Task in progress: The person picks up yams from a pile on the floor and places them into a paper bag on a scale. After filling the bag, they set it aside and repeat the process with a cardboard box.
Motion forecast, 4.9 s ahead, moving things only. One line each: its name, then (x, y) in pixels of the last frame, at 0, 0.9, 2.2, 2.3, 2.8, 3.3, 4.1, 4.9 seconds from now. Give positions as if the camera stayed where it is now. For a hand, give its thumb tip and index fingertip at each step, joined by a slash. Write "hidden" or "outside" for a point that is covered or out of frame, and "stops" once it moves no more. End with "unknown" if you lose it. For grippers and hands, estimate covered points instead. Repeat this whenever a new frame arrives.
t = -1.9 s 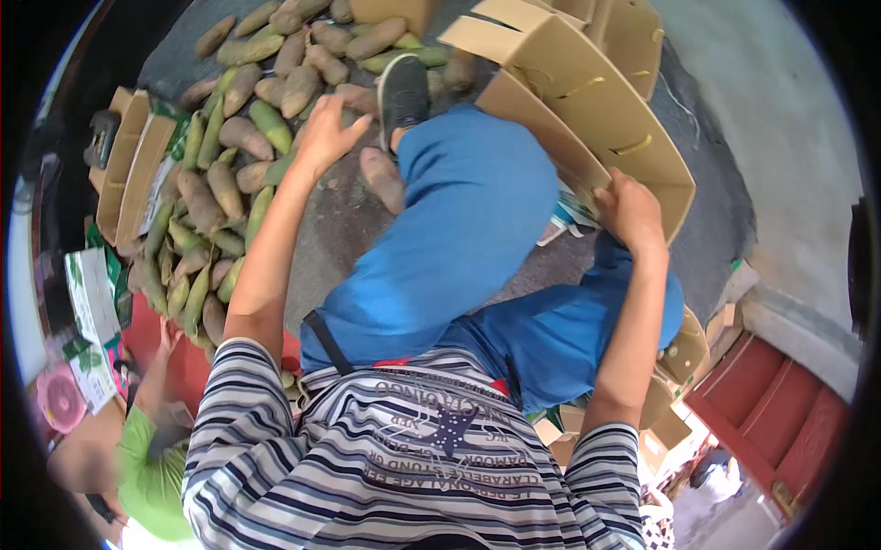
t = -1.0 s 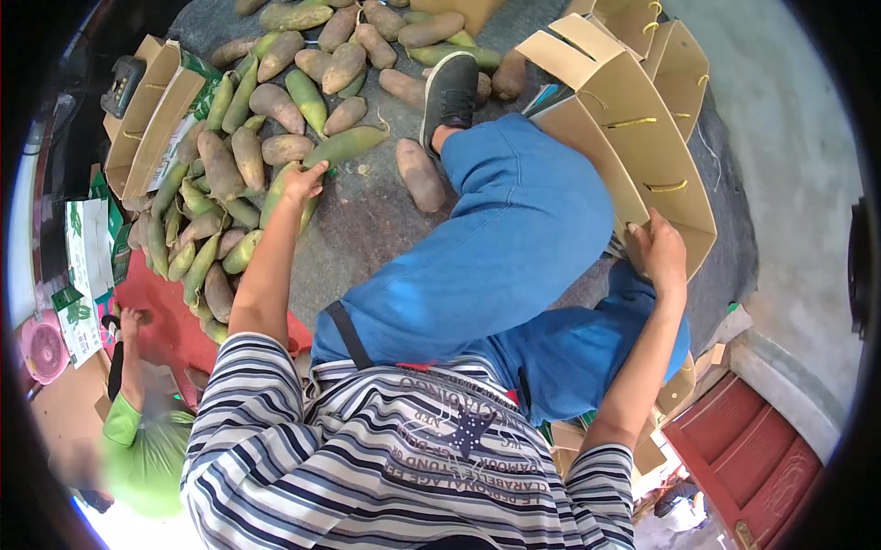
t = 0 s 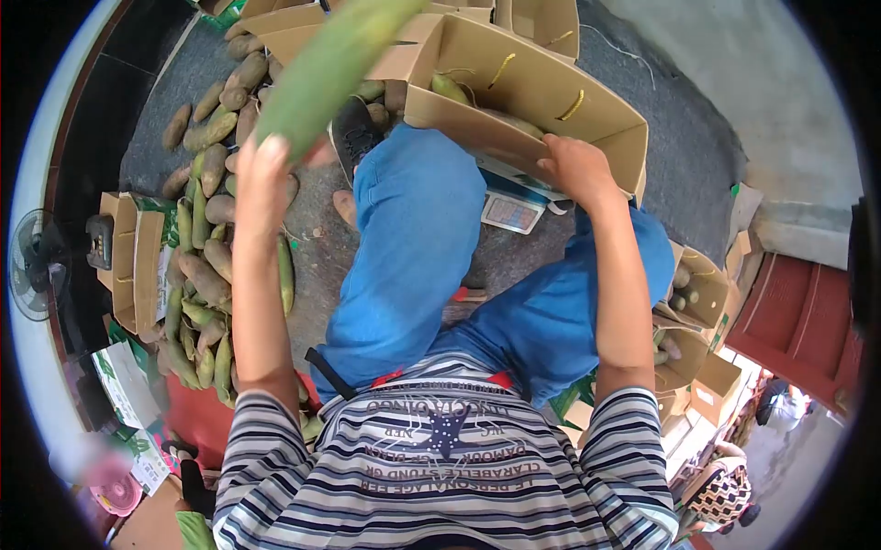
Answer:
open cardboard box with yellow handles: (523, 99) (506, 99) (522, 102) (523, 101) (536, 105) (507, 102) (500, 99) (534, 113)
long green yam: (328, 71) (528, 110) stops
brown yam: (346, 208) (356, 211) (335, 229) (321, 212) (507, 51) hidden hidden hidden
long green yam: (285, 272) (285, 272) (285, 272) (285, 272) (285, 272) (289, 266) (294, 258) (491, 37)
left hand: (277, 133)/(306, 110) (394, 239)/(396, 226) (330, 225)/(340, 234) (319, 214)/(327, 218) (464, 85)/(447, 18) (291, 248)/(277, 241) (318, 279)/(304, 285) (438, 97)/(416, 28)

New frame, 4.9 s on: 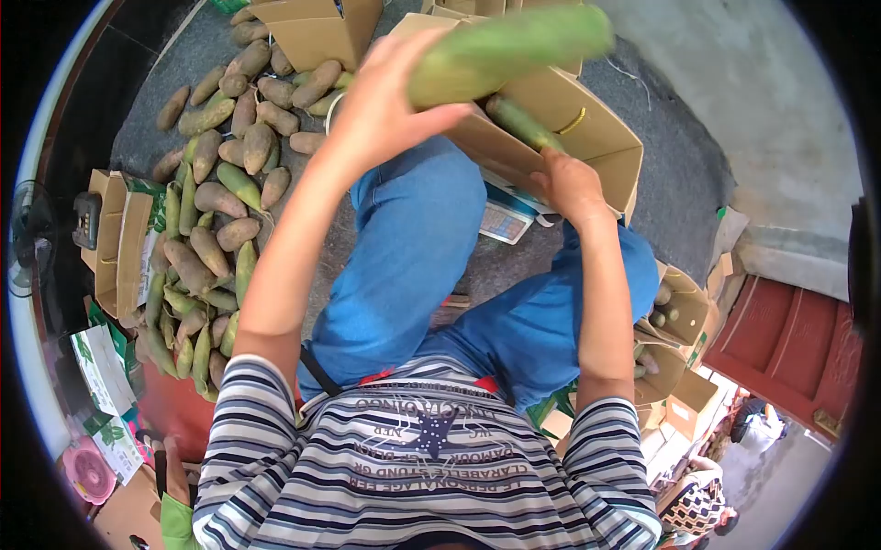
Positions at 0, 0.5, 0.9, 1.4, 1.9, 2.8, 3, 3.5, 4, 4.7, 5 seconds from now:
open cardboard box with yellow handles: (534, 126) (522, 119) (511, 112) (511, 114) (519, 122) (519, 134) (528, 137) (525, 136) (526, 143) (534, 136) (529, 137)
long green yam: (509, 52) hidden hidden hidden hidden hidden hidden (560, 146) stops
tapered green yam: (245, 272) (245, 272) (246, 270) (277, 279) (303, 278) (484, 108) (486, 98) stops
left hand: (448, 104)/(436, 34) (305, 220)/(291, 203) (254, 290)/(235, 287) (263, 282)/(246, 282) (313, 288)/(293, 282) (471, 108)/(475, 75) (481, 158)/(468, 138) (472, 153)/(441, 144) (472, 151)/(441, 142) (464, 148)/(436, 142) (463, 151)/(433, 145)
right hand: (537, 175)/(550, 164) (539, 177)/(552, 166) (532, 174)/(544, 153) (533, 173)/(547, 152) (535, 177)/(549, 155) (550, 184)/(563, 177) (551, 182)/(562, 175) (551, 180)/(562, 166) (552, 186)/(559, 175) (559, 183)/(555, 174) (554, 187)/(564, 174)

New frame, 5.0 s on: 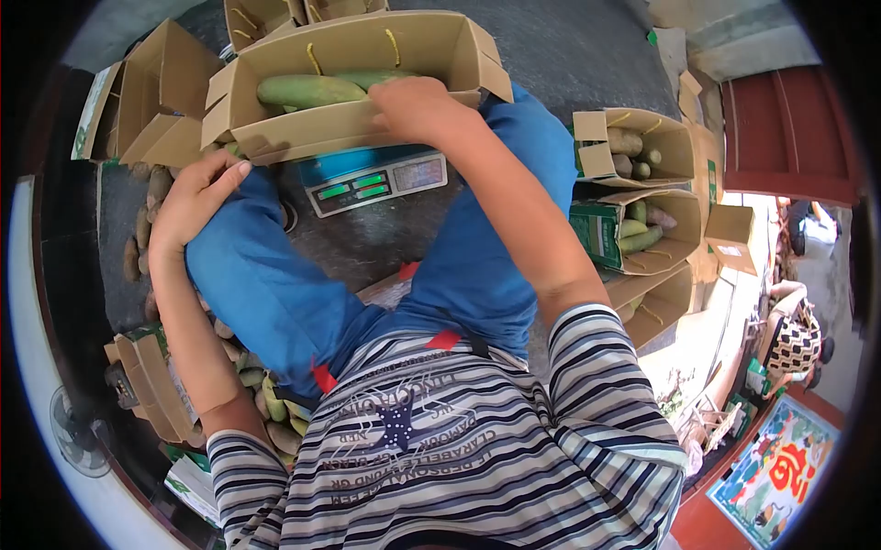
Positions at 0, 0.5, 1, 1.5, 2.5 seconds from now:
left hand: (245, 167)/(235, 178) (212, 215)/(203, 193) (203, 218)/(193, 200) (217, 229)/(184, 209) (202, 221)/(186, 210)
right hand: (381, 119)/(386, 102) (494, 123)/(506, 113) (515, 109)/(511, 102) (514, 127)/(521, 103) (536, 117)/(529, 112)

